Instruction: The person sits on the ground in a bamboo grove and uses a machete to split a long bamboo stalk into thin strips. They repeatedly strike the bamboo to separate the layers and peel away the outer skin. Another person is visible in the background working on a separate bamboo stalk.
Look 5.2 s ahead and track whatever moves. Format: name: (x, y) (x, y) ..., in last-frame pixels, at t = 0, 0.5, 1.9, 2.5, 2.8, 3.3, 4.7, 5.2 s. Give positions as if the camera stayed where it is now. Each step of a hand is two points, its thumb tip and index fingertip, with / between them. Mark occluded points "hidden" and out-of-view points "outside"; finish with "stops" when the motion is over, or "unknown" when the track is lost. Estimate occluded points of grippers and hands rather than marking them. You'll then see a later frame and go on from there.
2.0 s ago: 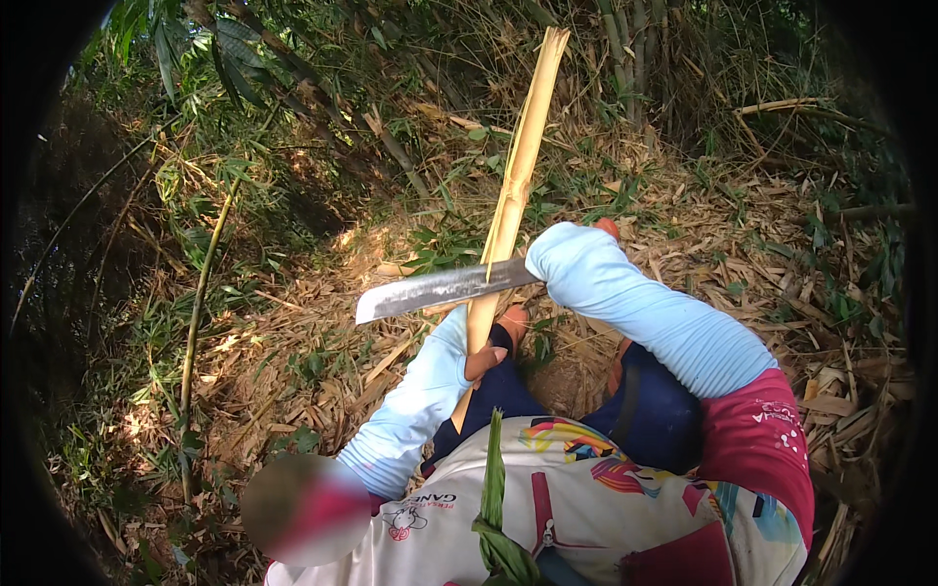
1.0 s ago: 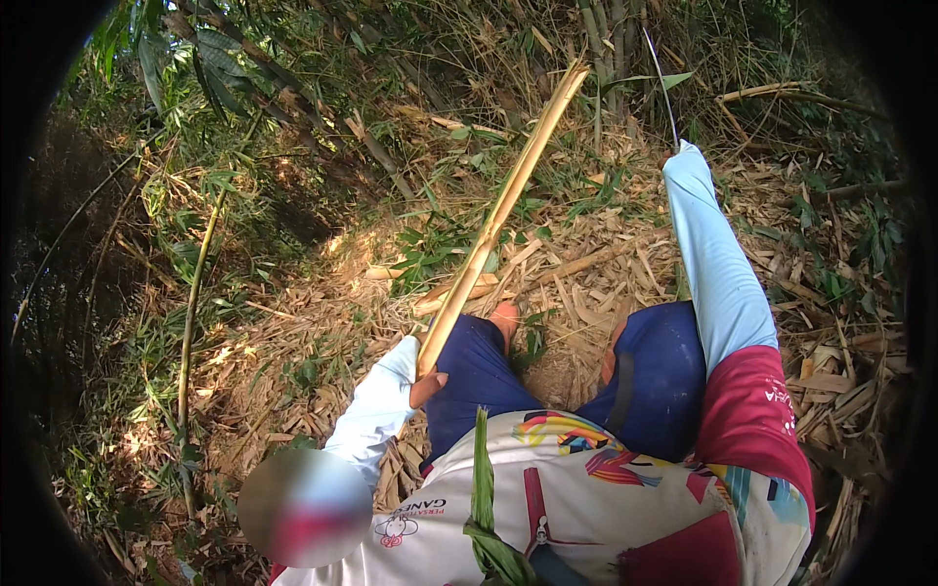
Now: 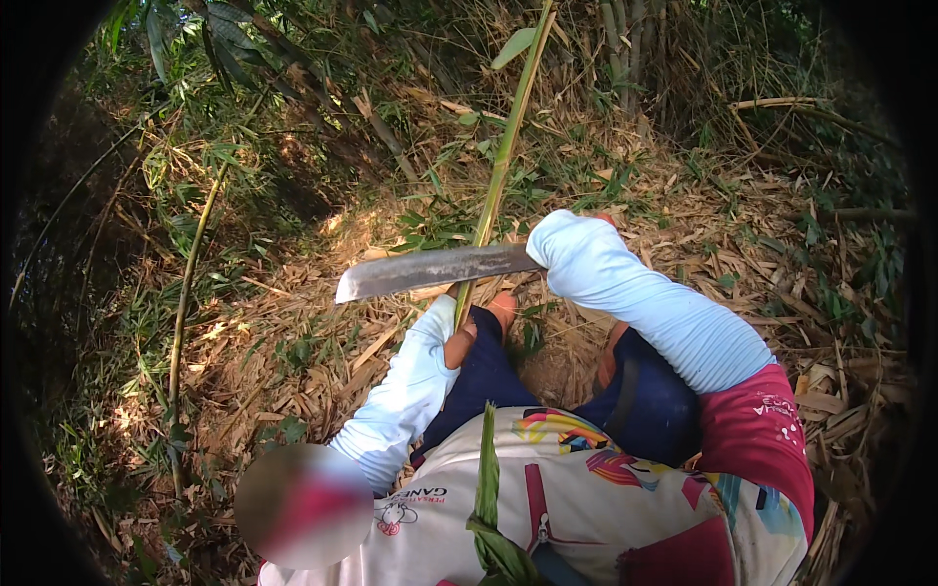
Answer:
machete with orange-brown handle: (476, 262) (522, 160) (558, 152) (496, 196) (504, 195) (493, 167) (516, 158) (465, 252)
split bamboo piece, green outside and pale inside: (492, 198) (491, 211) (458, 226) (494, 232) (477, 225) (468, 226) (489, 226) (474, 191)
left hand: (478, 333)/(467, 282) (467, 347)/(457, 295) (461, 333)/(456, 313) (487, 353)/(483, 320) (470, 355)/(467, 323) (463, 365)/(458, 333) (466, 374)/(457, 342) (460, 359)/(448, 329)
right hand: (558, 261)/(555, 252) (579, 214)/(584, 206) (597, 202)/(606, 192) (567, 238)/(564, 231) (571, 235)/(563, 229) (566, 224)/(566, 217) (579, 224)/(572, 216) (560, 240)/(554, 232)

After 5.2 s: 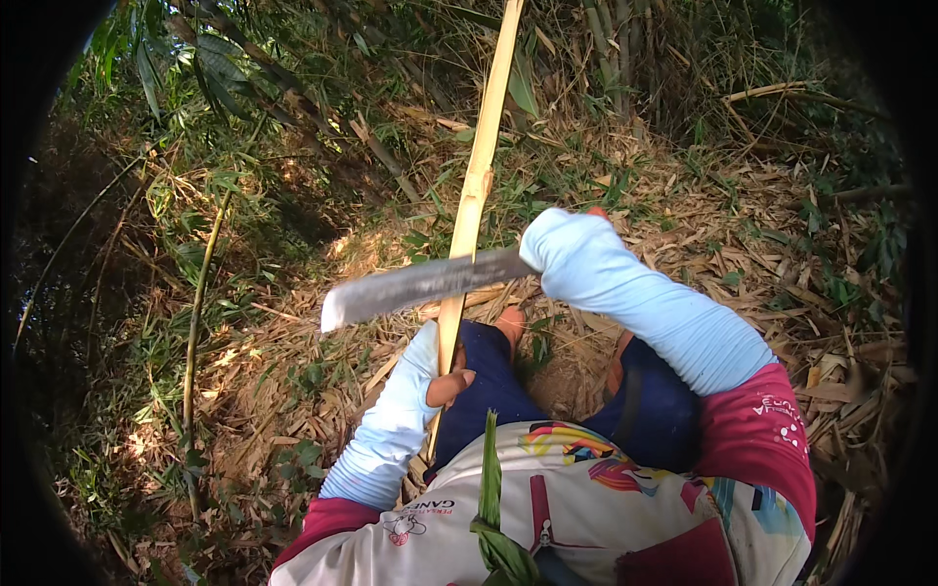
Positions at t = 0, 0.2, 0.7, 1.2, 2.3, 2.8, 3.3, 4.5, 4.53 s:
machete with orange-brown handle: (466, 272) (465, 249) (478, 222) (528, 148) (659, 112) (485, 265) (531, 153) (516, 215) (531, 163)
split bamboo piece, green outside and pale inside: (471, 212) (469, 227) (466, 238) (487, 252) (442, 231) (491, 219) (493, 240) (460, 264) (459, 280)
left hand: (465, 378)/(453, 350) (468, 380)/(455, 353) (468, 383)/(456, 359) (470, 402)/(465, 366) (474, 374)/(452, 344) (504, 346)/(485, 327) (478, 372)/(462, 337) (436, 418)/(429, 380) (434, 425)/(428, 391)
right hand: (558, 255)/(552, 247) (555, 264)/(553, 257) (564, 253)/(556, 245) (591, 209)/(588, 201) (654, 161)/(662, 149) (566, 252)/(558, 245) (586, 209)/(582, 202) (595, 199)/(596, 197) (598, 190)/(601, 189)

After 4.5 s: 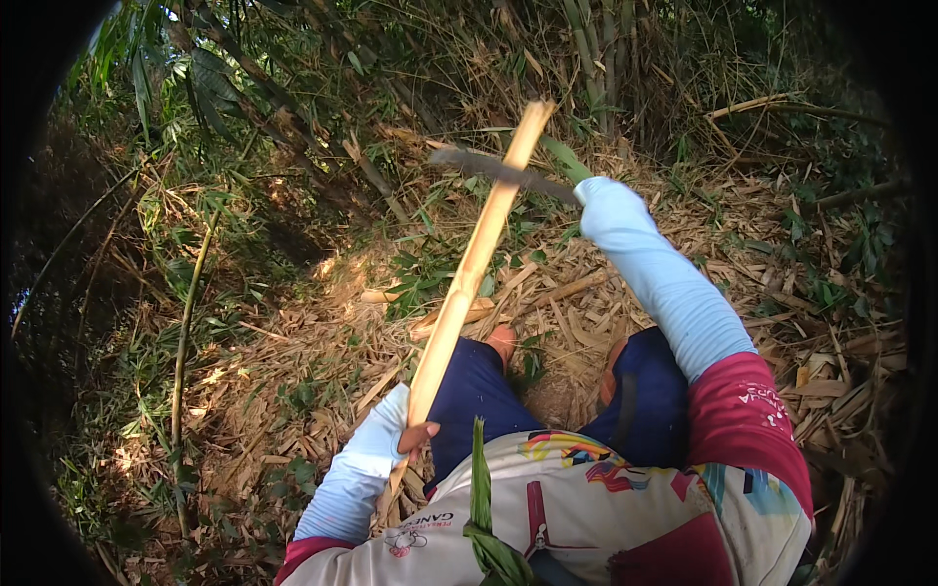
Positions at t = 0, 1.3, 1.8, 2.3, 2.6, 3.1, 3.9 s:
machete with orange-brown handle: (531, 180) (592, 146) (693, 166) (485, 276) (477, 293) (512, 216) (697, 167)
split bamboo piece, green outside and pale inside: (462, 293) (474, 291) (459, 280) (479, 286) (490, 286) (481, 299) (475, 312)
left hand: (438, 435)/(430, 401) (433, 441)/(427, 405) (429, 440)/(420, 420) (450, 423)/(455, 396) (472, 432)/(456, 404) (459, 450)/(445, 425) (436, 456)/(416, 434)
right hand: (594, 206)/(597, 206) (641, 196)/(639, 182) (695, 196)/(697, 197) (561, 287)/(555, 274) (555, 298)/(544, 288) (577, 253)/(582, 241) (692, 198)/(695, 193)

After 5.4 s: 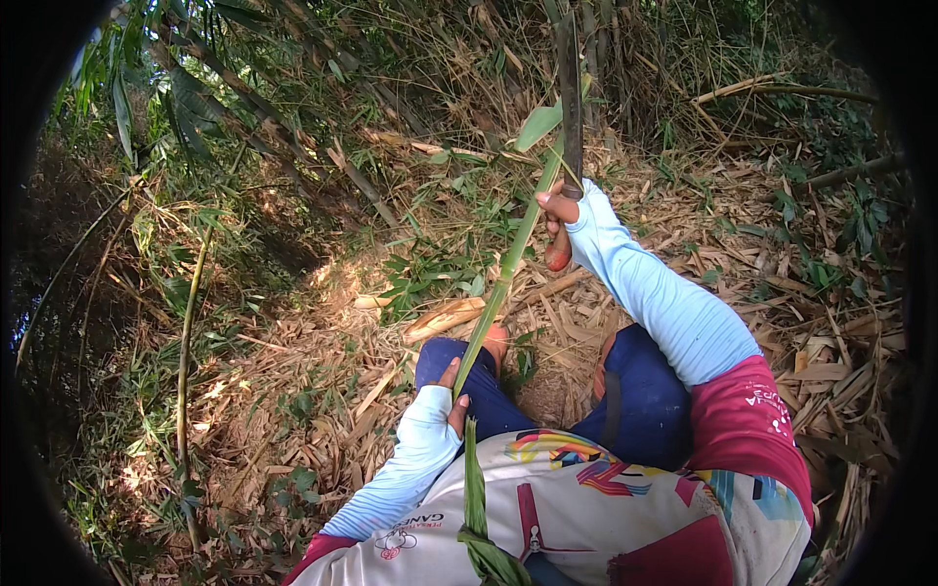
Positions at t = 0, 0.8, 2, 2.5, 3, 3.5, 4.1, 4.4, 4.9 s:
machete with orange-brown handle: (572, 132) (588, 127) (487, 232) (548, 188) (540, 141) (475, 236) (457, 279) (474, 263) (492, 238)
split bamboo piece, green outside and pale inside: (507, 272) (516, 270) (439, 311) (333, 306) (357, 285) (403, 259) (466, 243) (478, 235) (464, 260)
left hand: (463, 398)/(455, 358) (469, 402)/(457, 365) (448, 358)/(458, 356) (374, 353)/(378, 357) (401, 367)/(396, 368) (432, 370)/(423, 364) (463, 385)/(447, 376) (464, 391)/(447, 379) (445, 395)/(427, 384)
right hand: (538, 196)/(550, 199) (553, 189)/(562, 191) (490, 321)/(499, 311) (579, 233)/(585, 209) (571, 207)/(561, 174) (541, 260)/(532, 238) (530, 278)/(527, 270) (544, 263)/(539, 257) (565, 231)/(559, 225)

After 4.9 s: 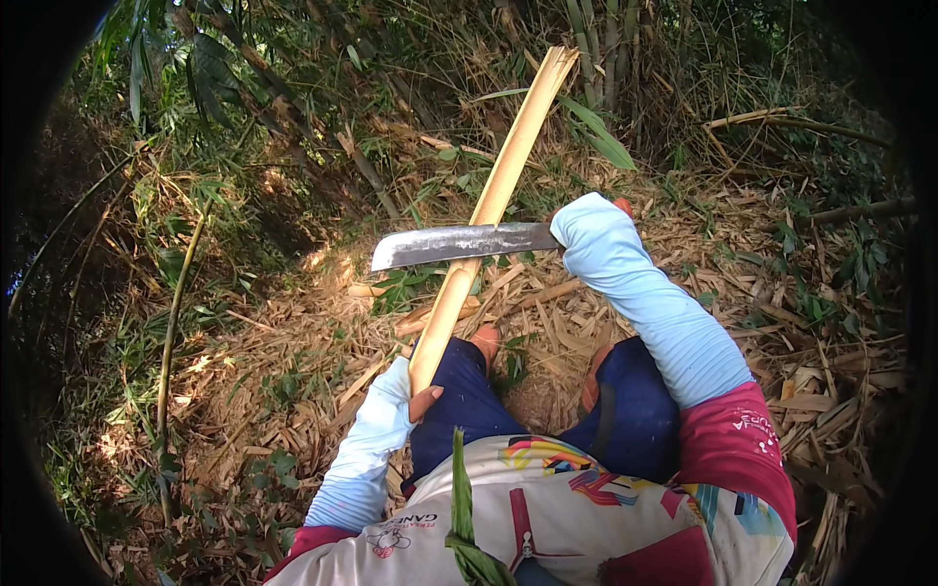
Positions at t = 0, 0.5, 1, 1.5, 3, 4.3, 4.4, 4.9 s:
machete with orange-brown handle: (501, 237) (676, 151) (501, 212) (490, 236) (500, 200) (498, 208) (470, 277) (460, 272)
split bamboo piece, green outside and pale inside: (471, 256) (461, 301) (468, 249) (450, 217) (417, 285) (489, 247) (478, 245) (478, 242)
left hand: (439, 390)/(421, 378) (434, 419)/(414, 403) (453, 374)/(443, 332) (451, 345)/(440, 333) (367, 315)/(362, 299) (470, 338)/(464, 336) (461, 340)/(454, 338) (468, 351)/(466, 342)
right hand: (574, 239)/(568, 232) (649, 182)/(653, 179) (558, 245)/(560, 230) (497, 286)/(516, 270) (556, 252)/(560, 230) (549, 240)/(553, 238) (534, 265)/(534, 263) (536, 276)/(527, 269)

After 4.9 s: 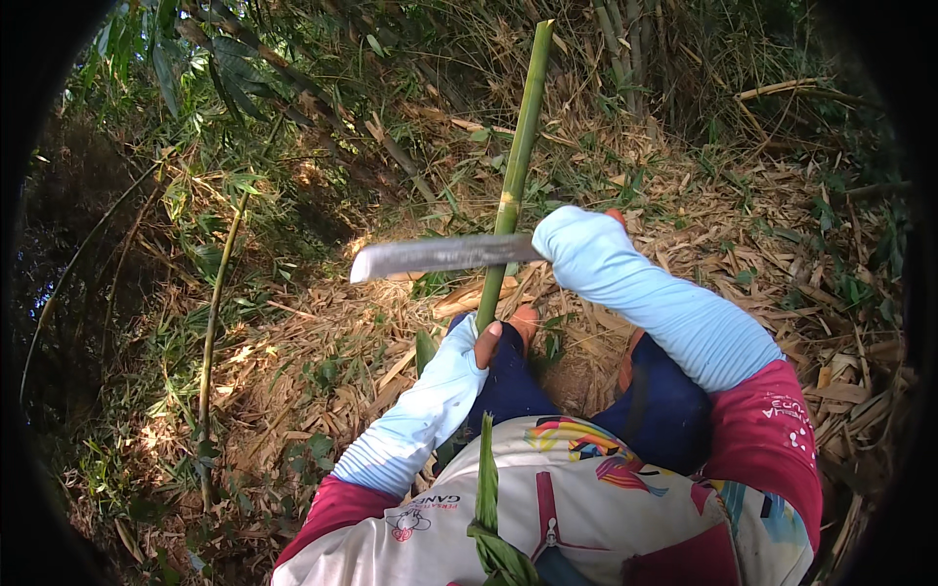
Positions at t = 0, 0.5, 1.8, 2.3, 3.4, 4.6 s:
machete with orange-brown handle: (488, 251) (494, 221) (486, 203) (507, 147) (452, 258) (465, 259)
split bamboo piece, green outside and pale inside: (506, 220) (502, 216) (495, 200) (496, 199) (488, 179) (500, 157)
left hand: (499, 330)/(498, 321) (498, 316)/(508, 300) (477, 328)/(477, 345) (468, 333)/(475, 351) (462, 293)/(473, 332) (485, 294)/(480, 315)
right hand: (565, 252)/(556, 246) (572, 237)/(564, 231) (567, 230)/(561, 223) (574, 205)/(572, 200) (542, 235)/(535, 228) (559, 206)/(557, 203)

